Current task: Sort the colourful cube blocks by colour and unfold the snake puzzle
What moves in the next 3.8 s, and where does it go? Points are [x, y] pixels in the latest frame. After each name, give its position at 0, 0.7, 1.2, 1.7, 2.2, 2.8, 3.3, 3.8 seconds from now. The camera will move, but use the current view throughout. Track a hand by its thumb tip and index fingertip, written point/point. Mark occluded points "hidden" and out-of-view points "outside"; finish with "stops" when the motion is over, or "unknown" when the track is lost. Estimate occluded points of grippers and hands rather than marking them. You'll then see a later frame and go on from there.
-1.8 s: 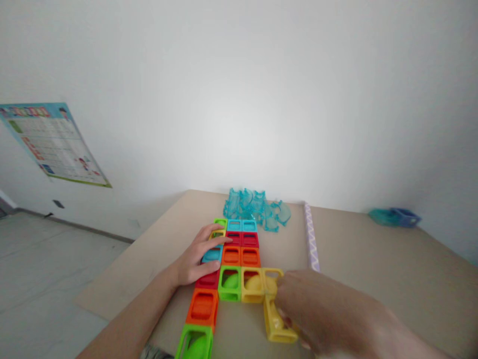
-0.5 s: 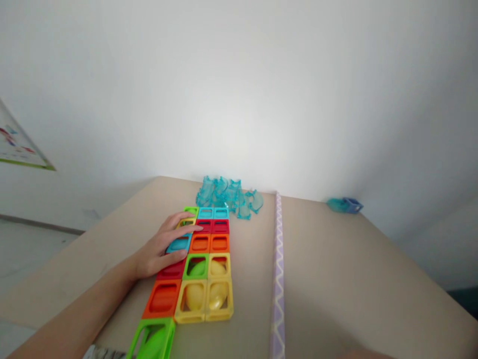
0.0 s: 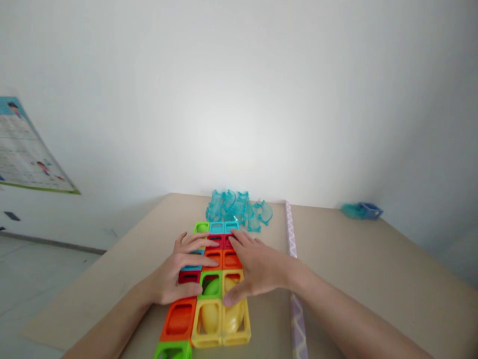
slab of joined colourful cubes: [212, 273] [211, 273] [211, 273] [207, 274] [203, 276] [205, 275] [188, 271] [184, 272]
red cube: [231, 242] [231, 242] [233, 245] [242, 248] [224, 245] [224, 245] [238, 253] [257, 250]
pair of green cubes: [173, 352] [173, 352] hidden hidden hidden hidden [161, 343] [159, 346]
pair of yellow cubes: [222, 322] [244, 310] [229, 308] [227, 307] [224, 309] [225, 307] [230, 317] [230, 305]
left hand: [205, 289]/[217, 260] [206, 308]/[213, 272] [204, 312]/[207, 274] [200, 313]/[201, 277] [198, 316]/[200, 277] [200, 318]/[206, 272] [198, 300]/[200, 263] [191, 298]/[192, 263]
right hand: [231, 305]/[225, 234] [254, 321]/[228, 239] [237, 315]/[229, 245] [226, 319]/[234, 252] [225, 319]/[222, 250] [221, 319]/[222, 255] [225, 335]/[233, 254] [245, 275]/[256, 259]

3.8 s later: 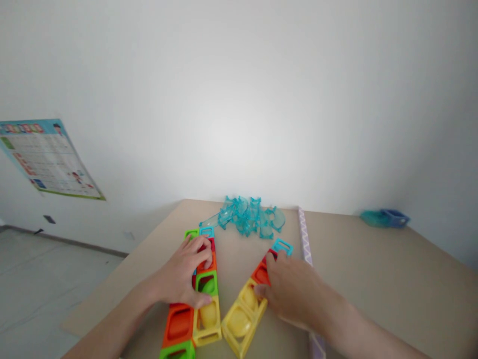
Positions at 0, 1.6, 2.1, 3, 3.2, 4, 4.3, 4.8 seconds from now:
slab of joined colourful cubes: [199, 279] [201, 278] [209, 277] [202, 281] [204, 283] [200, 275] [178, 275] [165, 241]
red cube: hidden hidden hidden hidden hidden [163, 301] [135, 302] [138, 244]
red cube: [270, 259] [225, 276] [231, 276] [221, 293] [222, 296] [219, 305] [190, 305] [176, 246]
pair of green cubes: [178, 352] outside [206, 333] [242, 288] [241, 281] [239, 281] [214, 281] [194, 234]
pair of yellow cubes: [244, 316] [218, 236] [220, 237] [222, 243] [222, 243] [223, 247] [203, 247] [186, 217]
left hand: [206, 306]/[206, 271] [207, 305]/[217, 253] [219, 309]/[232, 261] [195, 321]/[222, 272] [209, 324]/[230, 268] [227, 332]/[235, 289] [189, 326]/[206, 291] [179, 251]/[189, 238]
right hand: [259, 286]/[270, 269] outside/[190, 352] unknown

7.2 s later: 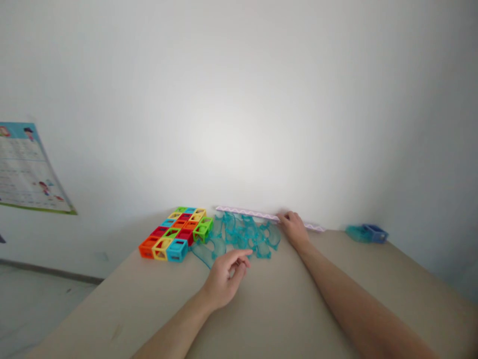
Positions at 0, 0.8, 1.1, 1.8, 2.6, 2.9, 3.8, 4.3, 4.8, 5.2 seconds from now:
slab of joined colourful cubes: [176, 233] [173, 230] [172, 231] [170, 231] [168, 233] [157, 241] [110, 308] [215, 335] [265, 318] [254, 315]
red cube: [158, 232] [153, 232] [152, 233] [148, 234] [150, 232] [138, 241] [80, 300] [194, 303] [242, 286] [232, 284]
red cube: [185, 236] [183, 237] [183, 238] [185, 234] hidden hidden hidden hidden [241, 356] [228, 353]
pair of green cubes: [203, 229] [199, 230] [199, 232] [198, 229] [193, 235] [188, 239] [136, 334] outside outside outside
pair of yellow cubes: [198, 215] [194, 216] [194, 217] [191, 217] [192, 217] [186, 223] [164, 277] outside outside outside
left hand: [245, 265]/[252, 254] [174, 237]/[176, 234] [179, 237]/[178, 233] [182, 237]/[190, 223] [194, 237]/[188, 236] [186, 244]/[178, 244] [132, 347]/[103, 358] outside [239, 252]/[238, 262] [238, 276]/[232, 286]
right hand: [281, 222]/[278, 216] [299, 258]/[291, 250] [260, 282]/[249, 271] [224, 278]/[205, 264] [234, 268]/[215, 251] [230, 269]/[217, 248] [228, 268]/[217, 254] [253, 303]/[243, 288] [294, 281]/[283, 277] [285, 277]/[274, 276]

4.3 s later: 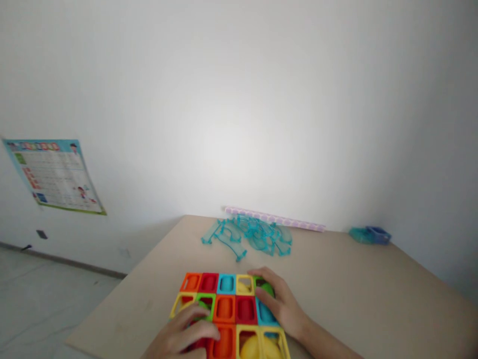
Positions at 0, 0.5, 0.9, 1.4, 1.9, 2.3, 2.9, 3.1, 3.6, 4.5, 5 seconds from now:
slab of joined colourful cubes: [226, 309] [267, 299] [258, 299] stops
red cube: [209, 284] [248, 274] [240, 273] [240, 273] [240, 273] [240, 273] [239, 270] [240, 270] [237, 266] [233, 244] [247, 269]
red cube: hidden [247, 326] [236, 325] stops
pair of green cubes: [211, 324] [276, 352] [266, 353] [266, 353] [266, 353] [266, 353] [266, 353] [266, 353] [266, 353] [266, 353] outside
pair of yellow cubes: [263, 343] [316, 338] [291, 316] stops
left hand: outside [245, 245]/[244, 254] [245, 266]/[240, 275] [244, 269]/[238, 274] [236, 253]/[242, 253] [239, 269]/[237, 273] [241, 270]/[239, 270] [241, 257]/[241, 262] [244, 270]/[236, 270] [227, 240]/[241, 252] [247, 268]/[246, 267]
right hand: [256, 286]/[248, 275] [293, 272]/[284, 269] [285, 268]/[276, 268] [284, 267]/[276, 269] [282, 267]/[276, 269] [281, 267]/[276, 269] [238, 274]/[242, 273] [238, 276]/[242, 271] [242, 278]/[244, 264] [275, 299]/[273, 295] outside

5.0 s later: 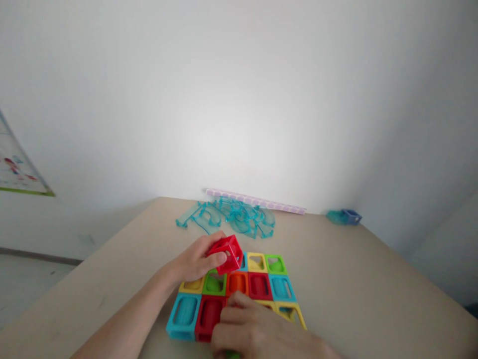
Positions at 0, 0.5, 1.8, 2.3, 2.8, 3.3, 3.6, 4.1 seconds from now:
red cube: [209, 317] [209, 317] [209, 317] [207, 317] [208, 327] [204, 317] [204, 315] [210, 323]
pair of green cubes: [234, 355] outside [304, 296] [301, 280] stops
left hand: [226, 254]/[226, 253] [226, 252]/[227, 252] [225, 249]/[228, 249] [225, 246]/[228, 245] [226, 254]/[224, 249] [236, 241]/[233, 249] [243, 251]/[232, 254] [242, 251]/[232, 255]
right hand: outside outside [275, 244]/[284, 256] [208, 346]/[214, 327] [213, 324]/[214, 322] [204, 334]/[215, 332] [208, 333]/[215, 338] [216, 313]/[220, 317]

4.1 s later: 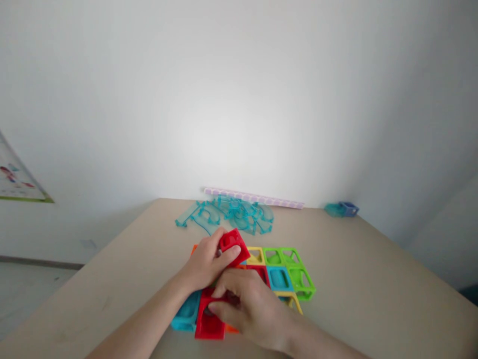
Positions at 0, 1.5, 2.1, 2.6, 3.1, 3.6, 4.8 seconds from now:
red cube: [234, 248] [223, 236] [224, 237] [222, 232] [226, 237] [227, 237] [217, 226]
red cube: [211, 317] [250, 242] [252, 242] [245, 248] [247, 249] [248, 250] [238, 233]
left hand: [240, 247]/[230, 250] [237, 250]/[231, 231] [226, 238]/[228, 233] [221, 226]/[227, 218] [234, 247]/[239, 232] [236, 251]/[239, 237] [228, 230]/[232, 227]
right hand: [215, 307]/[220, 310] [248, 250]/[253, 237] [245, 250]/[258, 238] [237, 260]/[254, 247] [238, 260]/[252, 248] [239, 261]/[253, 248] [256, 253]/[252, 258]

